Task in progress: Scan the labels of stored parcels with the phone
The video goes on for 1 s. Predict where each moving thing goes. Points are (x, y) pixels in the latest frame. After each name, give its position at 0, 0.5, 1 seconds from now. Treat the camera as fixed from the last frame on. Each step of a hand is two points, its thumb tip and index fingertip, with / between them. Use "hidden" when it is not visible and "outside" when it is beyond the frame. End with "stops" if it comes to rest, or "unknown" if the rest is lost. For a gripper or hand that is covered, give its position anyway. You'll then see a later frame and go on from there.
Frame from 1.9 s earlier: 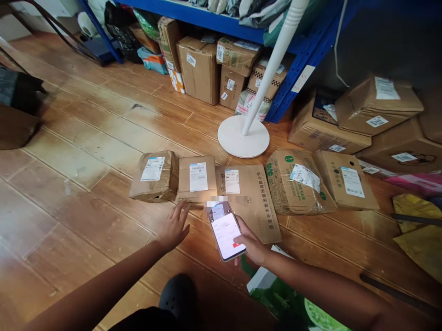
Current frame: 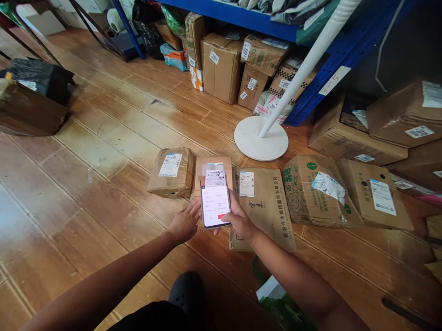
smartphone with lit screen: (215, 199) (204, 196) (144, 176)
right hand: (220, 219)/(218, 188) (208, 216)/(207, 187) (147, 178)/(150, 168)

